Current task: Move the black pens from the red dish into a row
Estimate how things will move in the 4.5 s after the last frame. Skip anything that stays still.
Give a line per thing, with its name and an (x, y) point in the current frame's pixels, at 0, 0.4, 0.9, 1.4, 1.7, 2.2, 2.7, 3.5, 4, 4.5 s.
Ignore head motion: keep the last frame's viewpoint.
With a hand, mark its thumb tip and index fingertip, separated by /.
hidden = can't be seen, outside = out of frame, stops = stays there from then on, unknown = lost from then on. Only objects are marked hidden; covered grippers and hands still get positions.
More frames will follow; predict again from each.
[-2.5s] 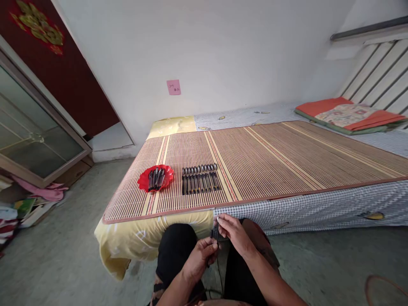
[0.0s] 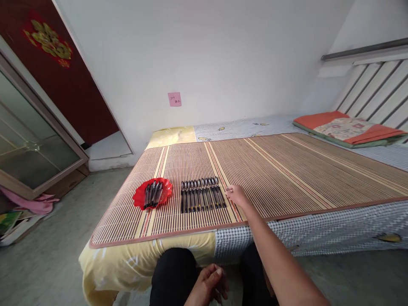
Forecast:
left hand: (220, 267)/(223, 276) (221, 269)/(221, 279) (221, 271)/(223, 281) (222, 271)/(221, 281) (222, 271)/(221, 282) (222, 271)/(220, 282) (223, 273)/(219, 286) (234, 289)/(215, 294) stops
right hand: (225, 193)/(224, 192) (228, 207)/(222, 196) (226, 207)/(219, 199) (224, 206)/(218, 196) (224, 206)/(218, 198) (230, 200)/(223, 197) (246, 186)/(246, 195) (248, 185)/(245, 192) (240, 186)/(238, 193) (245, 187)/(241, 194)

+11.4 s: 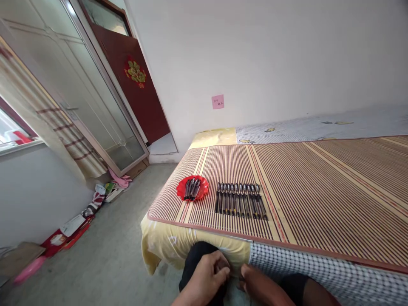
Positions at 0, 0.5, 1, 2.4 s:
black pen: hidden hidden (192, 187) (241, 263)
left hand: (231, 271)/(229, 272) (196, 200)/(198, 200) (194, 190)/(192, 190) (243, 272)/(239, 274)
right hand: (241, 285)/(239, 282) (242, 282)/(241, 279) (241, 280)/(241, 279) (244, 248)/(235, 246)

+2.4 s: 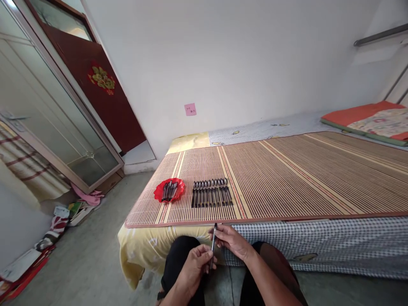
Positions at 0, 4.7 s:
black pen: (213, 245) (225, 257)
clear and black pen cap: (215, 229) (228, 180)
left hand: (214, 250)/(212, 255) (222, 264)/(221, 269)
right hand: (214, 231)/(209, 232) (233, 183)/(231, 178)

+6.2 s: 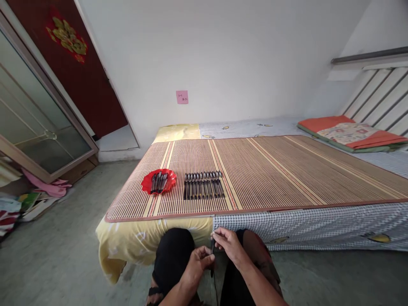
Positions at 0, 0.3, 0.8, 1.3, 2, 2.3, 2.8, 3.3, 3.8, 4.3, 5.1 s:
thin pen refill with tip: hidden hidden hidden hidden hidden hidden hidden hidden hidden (237, 227) (218, 245)
left hand: (216, 255)/(211, 259) (215, 252)/(214, 255) (214, 251)/(210, 255) (212, 249)/(210, 256) (210, 245)/(213, 257) (212, 247)/(208, 255) (210, 245)/(210, 255) (210, 245)/(215, 257) (212, 247)/(216, 260) (213, 249)/(216, 263) (217, 257)/(213, 259)
right hand: (212, 233)/(212, 238) (213, 232)/(210, 237) (213, 232)/(216, 238) (213, 231)/(213, 236) (215, 231)/(212, 235) (214, 231)/(211, 233) (214, 233)/(211, 236) (215, 232)/(212, 232) (218, 227)/(216, 227) (247, 214)/(245, 214) (221, 232)/(219, 231)

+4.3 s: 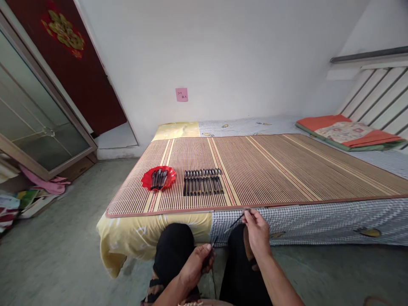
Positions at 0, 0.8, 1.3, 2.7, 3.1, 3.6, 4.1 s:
black pen: (211, 250) (206, 248) (208, 245) (208, 244) (208, 242) (205, 241) (208, 243)
thin pen refill with tip: (235, 223) (217, 240) (215, 239) (211, 244) stops
left hand: (212, 243)/(215, 256) (215, 251)/(212, 253) (214, 248)/(212, 254) (213, 247)/(211, 255) stops
right hand: (245, 210)/(244, 210) (219, 227)/(218, 227) (218, 228)/(215, 229) (211, 232)/(213, 236) (215, 231)/(210, 235) (212, 232)/(213, 237) (211, 234)/(213, 237)

